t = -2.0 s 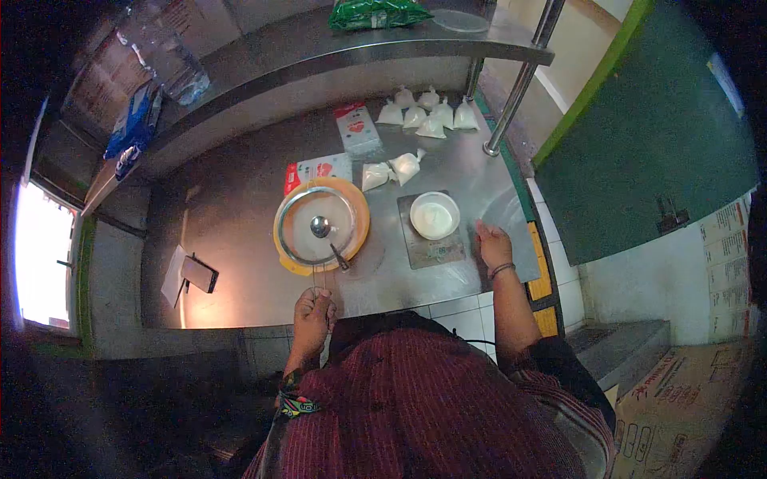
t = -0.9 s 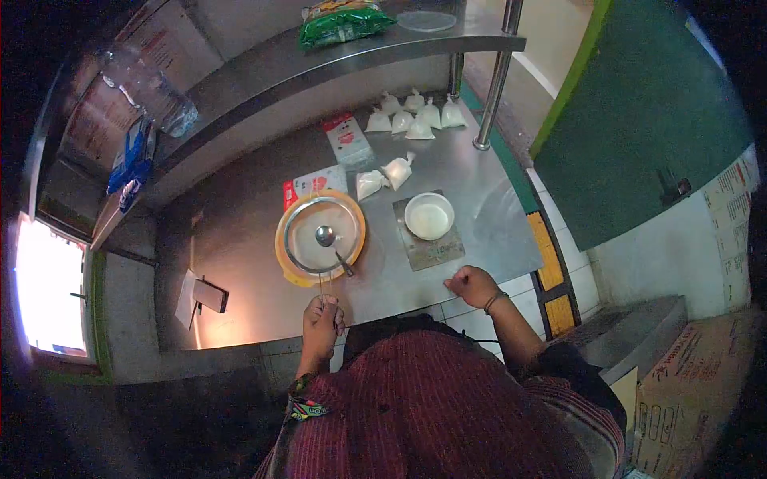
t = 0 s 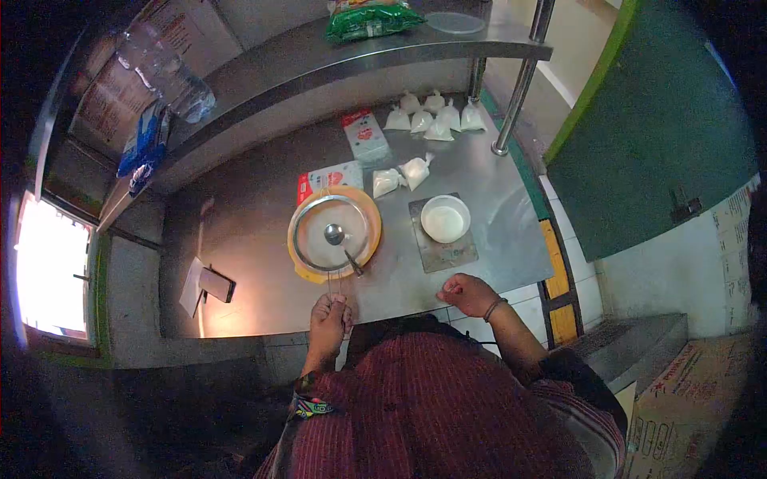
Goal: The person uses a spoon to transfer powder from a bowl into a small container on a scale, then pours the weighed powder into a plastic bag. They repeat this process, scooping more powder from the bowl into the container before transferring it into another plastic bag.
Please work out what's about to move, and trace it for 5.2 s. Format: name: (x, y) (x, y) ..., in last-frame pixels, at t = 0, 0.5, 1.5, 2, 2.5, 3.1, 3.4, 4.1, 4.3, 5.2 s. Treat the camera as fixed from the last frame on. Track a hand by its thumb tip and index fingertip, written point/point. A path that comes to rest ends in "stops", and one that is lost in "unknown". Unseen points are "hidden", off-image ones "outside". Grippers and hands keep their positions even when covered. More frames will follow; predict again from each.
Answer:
metal mesh sieve: (331, 235) (327, 238) (320, 233) (317, 231) (323, 227) (338, 223) (331, 225) (294, 214) (287, 216) (281, 229)
metal spoon: (344, 248) (344, 248) (344, 237) (349, 235) (352, 225) (367, 230) (370, 232) (377, 236) (373, 237) (343, 258)
left hand: (341, 292)/(344, 298) (339, 297)/(342, 302) (334, 301)/(335, 304) (317, 301)/(314, 296) (314, 297)/(312, 291) (316, 293)/(316, 289) (318, 292)/(317, 289) (288, 280)/(296, 283) (280, 283)/(289, 287) (268, 290)/(280, 294)
right hand: (440, 295)/(449, 288) (382, 311)/(378, 281) (365, 247)/(366, 238) (376, 238)/(377, 232) (378, 237)/(381, 232) (390, 241)/(389, 235) (397, 246)/(392, 236) (397, 258)/(395, 244) (383, 258)/(382, 242) (332, 283)/(344, 273)

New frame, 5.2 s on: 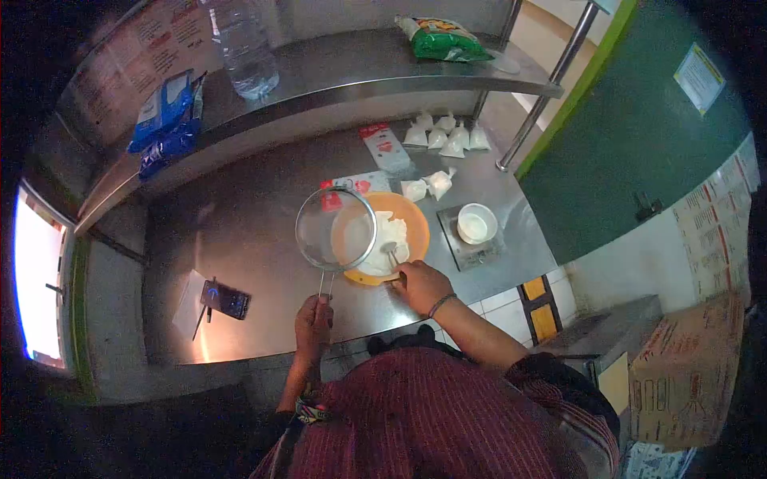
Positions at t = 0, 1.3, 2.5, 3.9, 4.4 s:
metal mesh sieve: (336, 230) (339, 211) (329, 228) (341, 228) (355, 221)
small white plastic cup: (477, 224) (476, 224) (397, 216) (479, 219) (477, 219)
left hand: (323, 295)/(330, 299) (340, 278)/(345, 280) (336, 295)/(343, 297) (345, 293)/(353, 297) (355, 285)/(360, 291)
right hand: (396, 281)/(404, 271) (491, 226)/(489, 228) (409, 209)/(422, 209) (491, 218)/(487, 218) (488, 223)/(485, 225)

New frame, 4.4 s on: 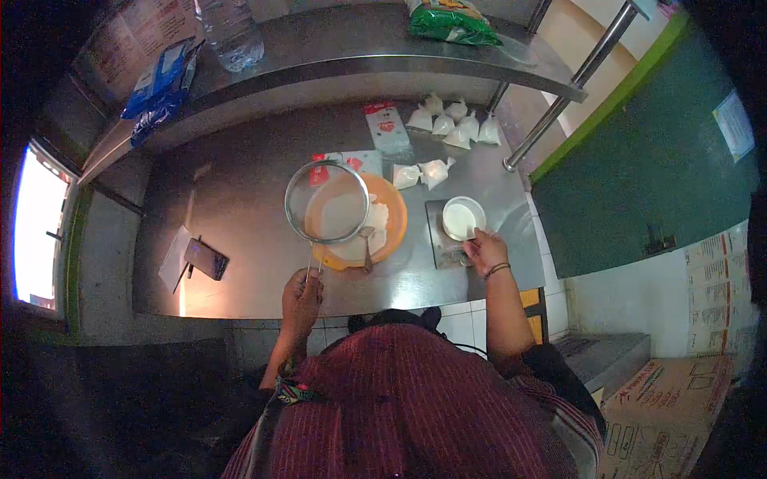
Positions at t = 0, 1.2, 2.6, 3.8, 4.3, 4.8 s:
metal mesh sieve: (326, 202) (329, 204) (319, 209) (316, 206) (313, 206) (358, 191)
metal spoon: (367, 247) (367, 247) (376, 240) (389, 231) (392, 231) (431, 207)
left hand: (314, 268)/(321, 274) (316, 269)/(322, 276) (306, 272)/(312, 278) (305, 270)/(312, 275) (304, 272)/(309, 275) (335, 254)/(338, 266)
right hand: (477, 224)/(473, 226) (415, 271)/(423, 257) (387, 232)/(386, 227) (418, 221)/(410, 224) (424, 223)/(417, 226) (474, 219)/(465, 214)

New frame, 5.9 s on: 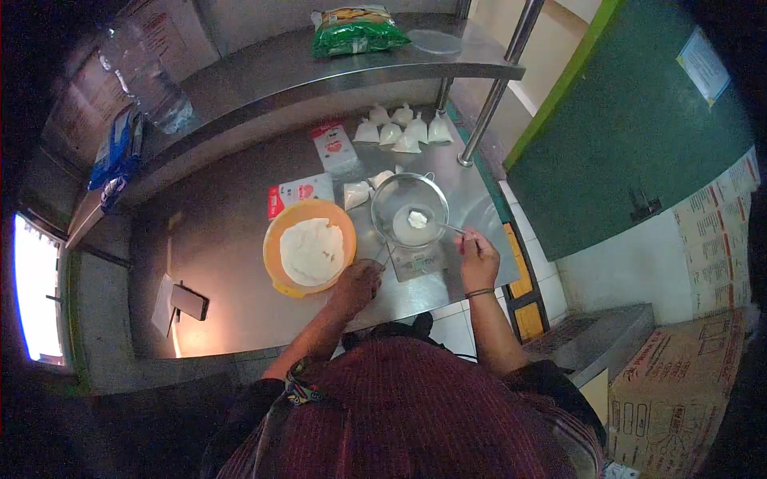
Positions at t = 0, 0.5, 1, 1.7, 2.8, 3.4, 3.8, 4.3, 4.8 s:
metal spoon: (436, 224) (437, 228) (438, 229) (431, 232) (437, 225) (430, 238) (439, 225) stops
right hand: (468, 231)/(463, 228) (457, 242)/(454, 233) (460, 243)/(457, 235) (460, 248)/(458, 239) (463, 244)/(461, 235) (455, 255)/(455, 245) (464, 243)/(463, 234) stops

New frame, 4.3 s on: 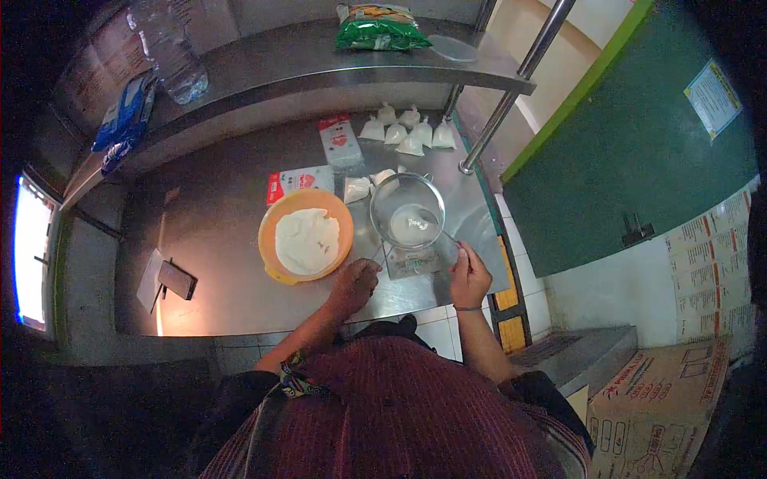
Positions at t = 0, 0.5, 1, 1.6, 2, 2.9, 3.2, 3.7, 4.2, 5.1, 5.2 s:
metal mesh sieve: (407, 212) (408, 213) (406, 212) (404, 211) (404, 208) (405, 210) (399, 204) (291, 213) (291, 231) (287, 222) (285, 223)
metal spoon: (437, 229) (438, 230) (433, 232) (437, 228) (432, 237) (439, 226) (435, 224) (351, 230) (304, 235) (306, 238) (305, 244)
left hand: (375, 268)/(377, 267) (373, 265)/(377, 270) (374, 267)/(374, 264) (371, 272)/(374, 269) (372, 266)/(373, 264) (371, 271)/(375, 267) (364, 271)/(367, 267) (272, 281)/(278, 278) (254, 288)/(254, 277) (248, 285)/(250, 272) (247, 286)/(250, 274)
right hand: (462, 249)/(462, 241) (462, 248)/(461, 239) (459, 246)/(456, 239) (460, 245)/(461, 236) (451, 251)/(457, 254) (452, 254)/(451, 240) (448, 250)/(447, 238) (373, 251)/(370, 240) (321, 249)/(322, 241) (323, 259)/(324, 251) (323, 260)/(323, 252)

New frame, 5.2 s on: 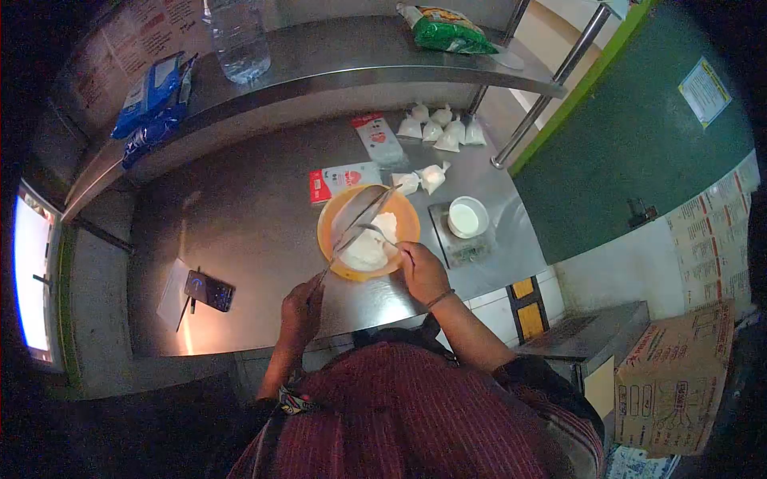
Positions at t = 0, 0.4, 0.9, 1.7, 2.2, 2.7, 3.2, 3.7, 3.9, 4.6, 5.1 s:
metal mesh sieve: (360, 216) (357, 218) (352, 221) (363, 214) (358, 223) (354, 225) (338, 237) (337, 240) (337, 240) (339, 238) (344, 236)
metal spoon: (383, 236) (377, 242) (392, 246) (411, 247) (419, 243) (428, 236) (400, 236) (380, 239) (381, 238) (406, 234) (405, 235)
left hand: (319, 286)/(320, 273) (317, 289)/(319, 273) (321, 287)/(323, 275) (351, 289)/(348, 276) (368, 294)/(364, 287) (368, 297)/(364, 290) (361, 310)/(354, 303) stops
right hand: (405, 251)/(402, 243) (401, 259)/(400, 251) (415, 265)/(412, 257) (439, 258)/(431, 251) (446, 257)/(436, 249) (447, 248)/(440, 244) (406, 230)/(404, 230) (387, 237)/(388, 237) (389, 236)/(389, 237) (426, 227)/(419, 231) (427, 230)/(418, 233)

